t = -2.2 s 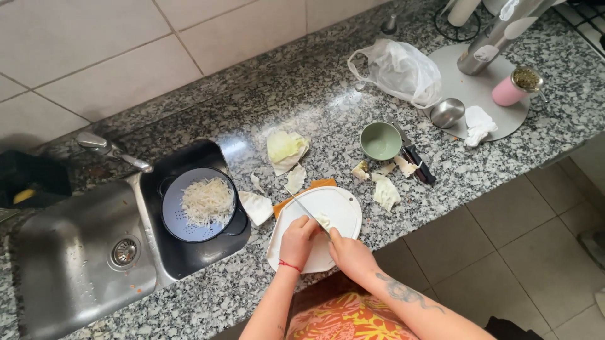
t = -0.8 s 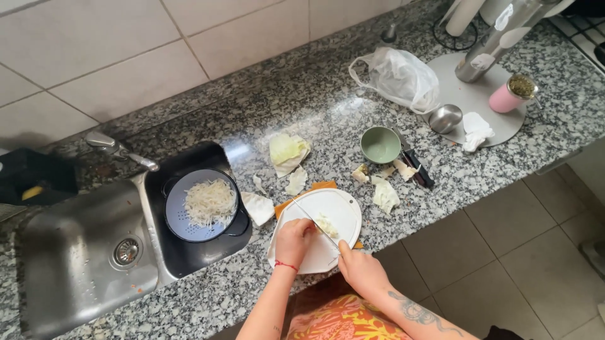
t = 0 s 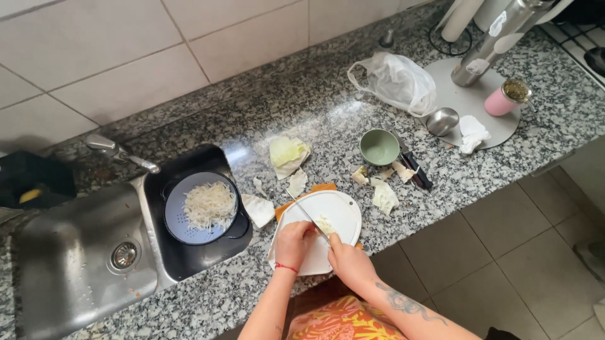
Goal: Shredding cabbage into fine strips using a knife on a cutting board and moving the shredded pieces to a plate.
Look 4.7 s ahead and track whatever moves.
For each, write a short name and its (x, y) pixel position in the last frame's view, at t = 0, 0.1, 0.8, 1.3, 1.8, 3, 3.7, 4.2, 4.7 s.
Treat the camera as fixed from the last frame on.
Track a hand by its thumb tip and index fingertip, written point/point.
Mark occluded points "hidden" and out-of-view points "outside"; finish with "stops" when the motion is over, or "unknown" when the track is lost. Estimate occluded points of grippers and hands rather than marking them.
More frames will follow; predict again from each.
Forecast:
large black-handled kitchen knife: (316, 226) (314, 224) (309, 218) (313, 221) (318, 219) (356, 235) (306, 219) (333, 199) (356, 208)
small cabbage piece: (320, 226) (319, 227) (319, 224) (320, 225) (317, 230) (348, 233) (290, 220) (196, 197) hidden
left hand: (310, 232)/(312, 231) (309, 232)/(312, 231) (313, 233)/(312, 232) (310, 232)/(310, 233) (310, 236)/(308, 234) (350, 225)/(338, 223) (298, 211)/(291, 207) (210, 210)/(211, 194) (273, 200)/(270, 190)
right hand: (328, 252)/(334, 246) (328, 251)/(333, 245) (320, 242)/(326, 237) (325, 245)/(331, 242) (331, 242)/(338, 240) (373, 248)/(363, 234) (316, 232)/(321, 221) (345, 219)/(354, 209) (369, 229)/(377, 225)

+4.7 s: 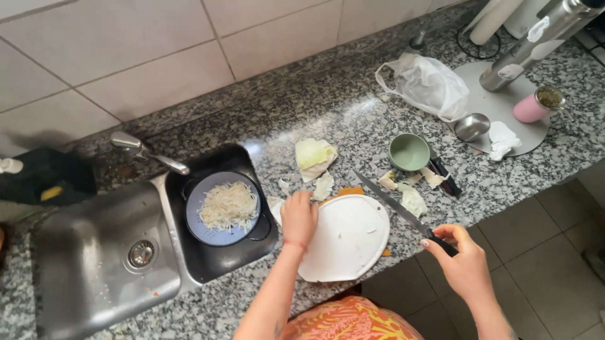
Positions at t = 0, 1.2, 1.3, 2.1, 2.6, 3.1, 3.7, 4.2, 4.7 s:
large black-handled kitchen knife: (410, 218) (430, 224) (429, 226) (422, 237) (417, 241) (411, 240) (392, 238) (376, 246) (388, 229)
white cabbage wedge: (276, 208) (276, 208) (276, 208) (276, 208) (290, 217) (291, 213) (363, 240) (364, 241) (355, 231)
thin cabbage leaf scrap: (323, 186) (287, 183) (288, 193) (290, 195) (282, 202) hidden hidden hidden hidden
left hand: (315, 205)/(312, 195) (277, 187)/(282, 191) (284, 201)/(284, 204) (276, 202)/(287, 204) (276, 212)/(287, 214) (285, 220)/(290, 215) (350, 250)/(355, 243) (350, 256)/(354, 243) (339, 227)/(341, 229)
right hand: (427, 241)/(434, 237) (449, 249)/(455, 246) (447, 249)/(454, 248) (441, 264)/(448, 262) (435, 264)/(441, 262) (431, 266)/(437, 262) (412, 269)/(413, 264) (395, 269)/(398, 263) (407, 261)/(409, 261)

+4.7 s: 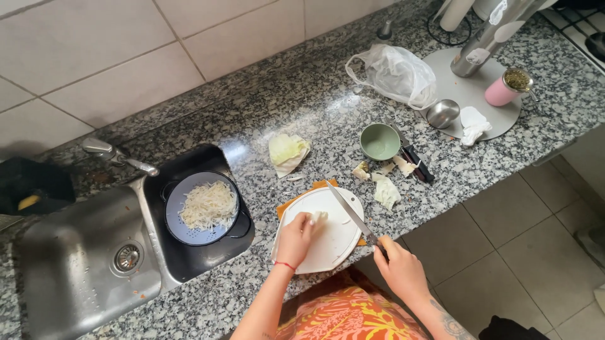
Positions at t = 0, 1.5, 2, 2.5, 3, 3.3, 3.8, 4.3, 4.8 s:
large black-handled kitchen knife: (357, 220) (352, 230) (344, 231) (355, 229) (356, 231) (347, 242) (353, 231) stops
white cabbage wedge: (317, 223) (323, 230) (327, 232) (321, 226) (316, 222) (314, 226) (322, 225) (327, 230) (328, 226)
left hand: (310, 221)/(313, 223) (315, 233)/(316, 224) (323, 231)/(318, 229) (321, 237)/(316, 221) (317, 236)/(320, 240) (312, 239)/(312, 242) (323, 230)/(324, 233) (325, 232)/(322, 226) (330, 234)/(329, 230)
right hand: (376, 250)/(379, 249) (367, 255)/(371, 256) (362, 256)/(365, 255) (372, 256)/(374, 255) (372, 257)/(373, 256) (369, 264)/(371, 266) (373, 257)/(375, 256) (368, 259)/(373, 256) (372, 252)/(377, 252)

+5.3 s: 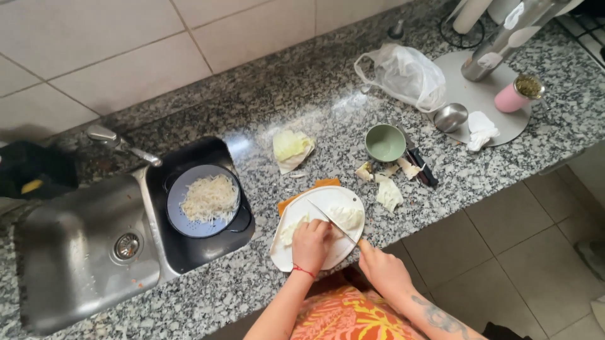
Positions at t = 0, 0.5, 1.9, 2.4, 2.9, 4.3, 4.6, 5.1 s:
large black-handled kitchen knife: (344, 232) (331, 224) (405, 223) (354, 236) (352, 235) (338, 232) (331, 224) (334, 226)
white cabbage wedge: (330, 228) (326, 230) (346, 201) (302, 225) (326, 230) stops
left hand: (329, 231)/(327, 229) (331, 235)/(324, 233) (346, 205)/(347, 204) (308, 226)/(293, 219) (316, 234)/(322, 229) (331, 235)/(327, 229) stops
right hand: (361, 258)/(362, 245) (356, 249)/(352, 244) (412, 263)/(412, 264) (377, 264)/(381, 265) (365, 261)/(370, 262) (347, 259)/(352, 255) (342, 251)/(346, 247) (344, 252)/(349, 250)

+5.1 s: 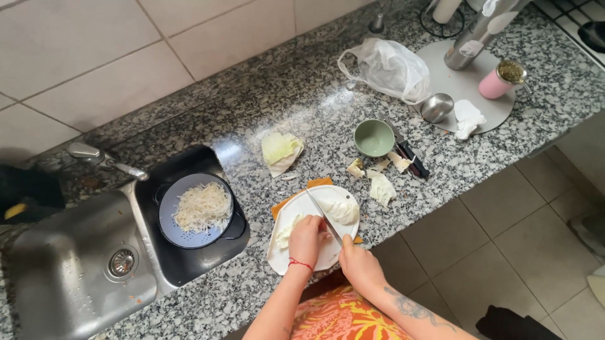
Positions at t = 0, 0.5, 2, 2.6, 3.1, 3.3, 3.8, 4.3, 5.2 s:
large black-handled kitchen knife: (330, 226) (321, 212) (329, 224) (323, 216) (329, 224) stops
right hand: (341, 251)/(346, 249) (334, 238)/(338, 235) (341, 254)/(345, 242) (334, 241)/(338, 233) (340, 250)/(344, 245) (339, 251)/(344, 246) (341, 244)/(345, 237) (345, 251)/(345, 243) (340, 252)/(345, 247)

